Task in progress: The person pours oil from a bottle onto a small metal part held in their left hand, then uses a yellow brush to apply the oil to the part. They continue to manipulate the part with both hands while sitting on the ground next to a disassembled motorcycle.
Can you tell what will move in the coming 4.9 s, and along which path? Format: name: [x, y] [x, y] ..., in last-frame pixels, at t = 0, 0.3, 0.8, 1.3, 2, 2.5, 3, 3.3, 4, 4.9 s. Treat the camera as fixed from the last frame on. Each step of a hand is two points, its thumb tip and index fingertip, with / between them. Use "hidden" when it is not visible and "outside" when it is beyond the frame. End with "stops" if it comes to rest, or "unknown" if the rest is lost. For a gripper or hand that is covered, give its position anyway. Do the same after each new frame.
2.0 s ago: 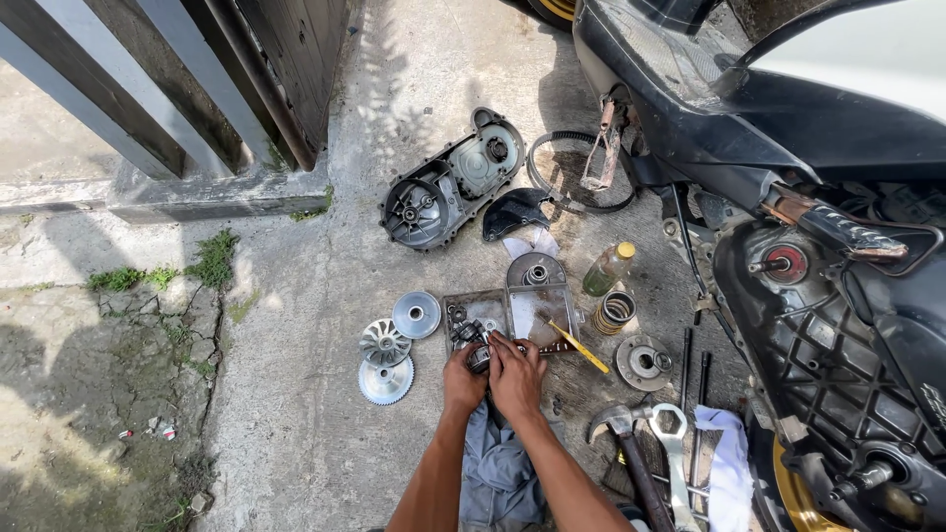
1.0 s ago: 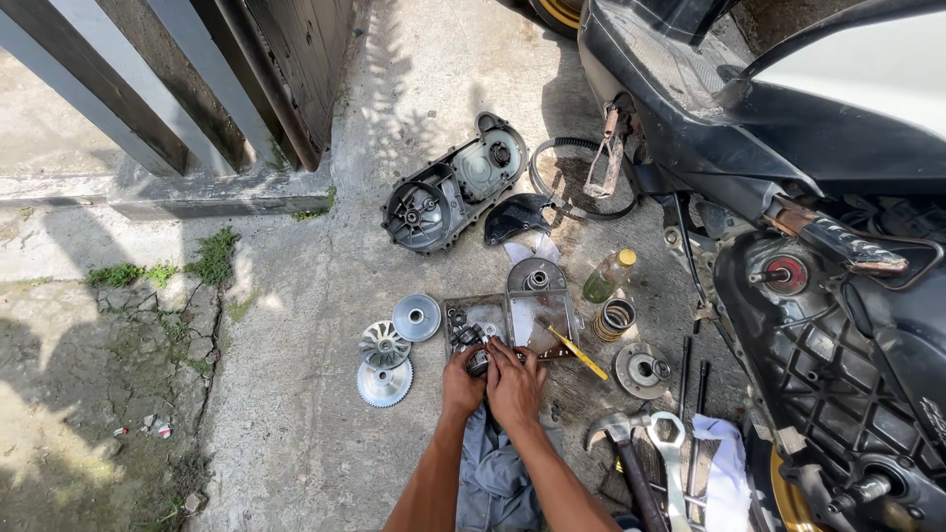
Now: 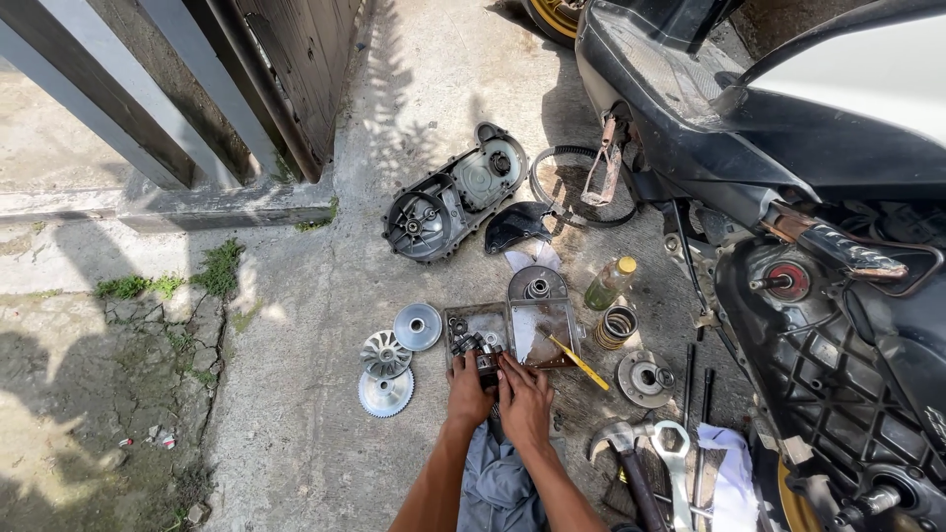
right hand: [499, 378]/[501, 361] [495, 377]/[493, 362] [493, 362]/[493, 355] [496, 378]/[501, 368] [494, 381]/[498, 370] [495, 358]/[495, 352] [495, 379]/[493, 366] [495, 372]/[493, 363] stops

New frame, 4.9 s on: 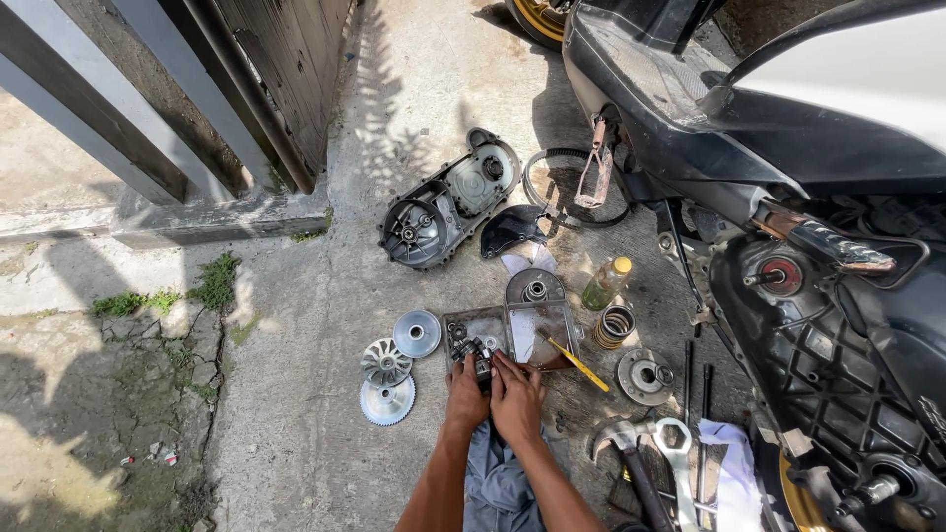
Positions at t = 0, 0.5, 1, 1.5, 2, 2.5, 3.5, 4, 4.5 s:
small metal clutch assembly: [482, 371] [484, 372] [485, 372] [484, 372] [483, 376] [488, 382] [487, 393] stops
dark reddish-brown sandpaper strip: [531, 368] [534, 366] [530, 367] [534, 370] [525, 371] [529, 378] [509, 383] stops
left hand: [490, 388]/[475, 359] [487, 389]/[471, 356] [488, 387]/[471, 354] [488, 385]/[475, 360] [496, 380]/[476, 361] [500, 394]/[475, 371] [492, 409]/[485, 392] stops
right hand: [493, 373]/[491, 360] [497, 369]/[499, 360] [498, 378]/[501, 369] [495, 373]/[494, 363] [490, 378]/[486, 364] [501, 389]/[501, 369] [526, 384]/[531, 374] [522, 382]/[525, 375] [501, 401]/[501, 390]

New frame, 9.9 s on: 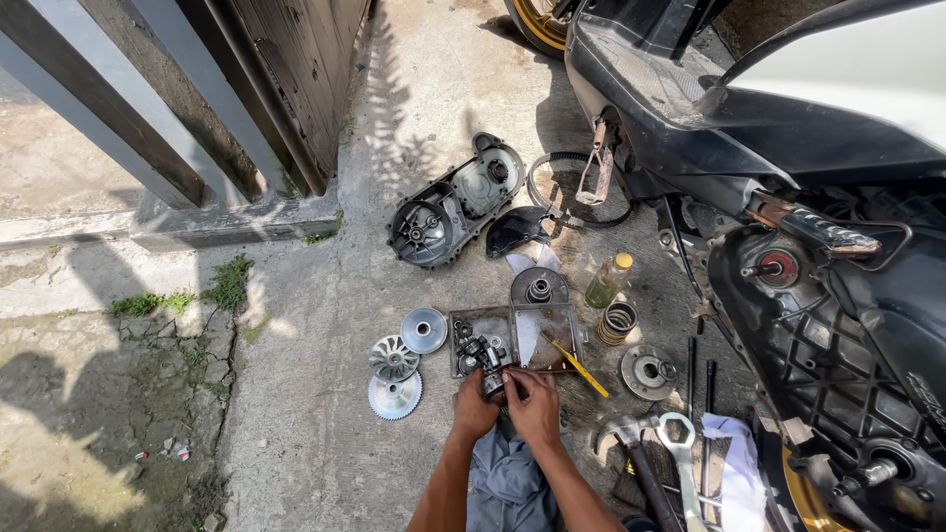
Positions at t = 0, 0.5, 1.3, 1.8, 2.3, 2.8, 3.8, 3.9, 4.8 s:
right hand: [505, 380]/[506, 373] [507, 380]/[509, 373] [513, 377]/[516, 374] [522, 374]/[524, 370] [539, 368]/[540, 367] [535, 365]/[533, 366] [506, 377]/[510, 376] [495, 388]/[494, 380] [510, 377]/[515, 375]

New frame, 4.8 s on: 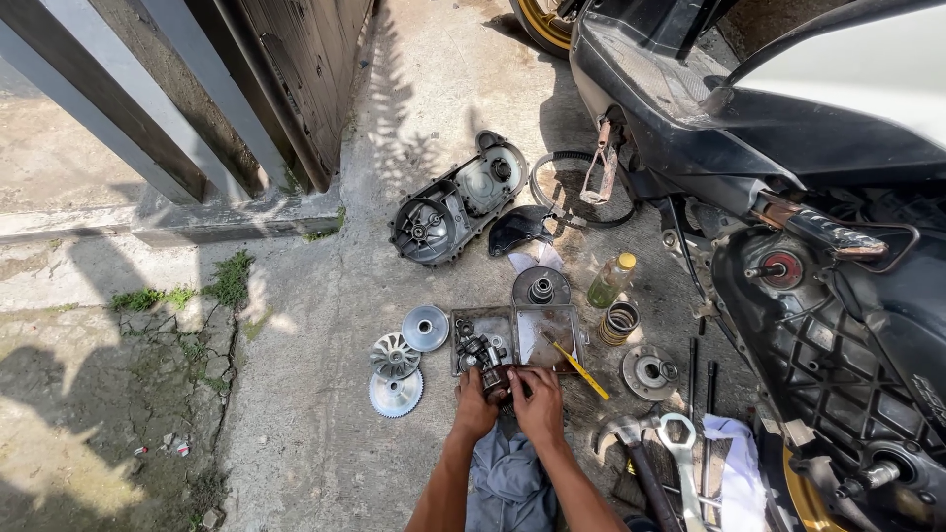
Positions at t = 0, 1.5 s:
right hand: [511, 377]/[515, 375] [491, 391]/[492, 383]

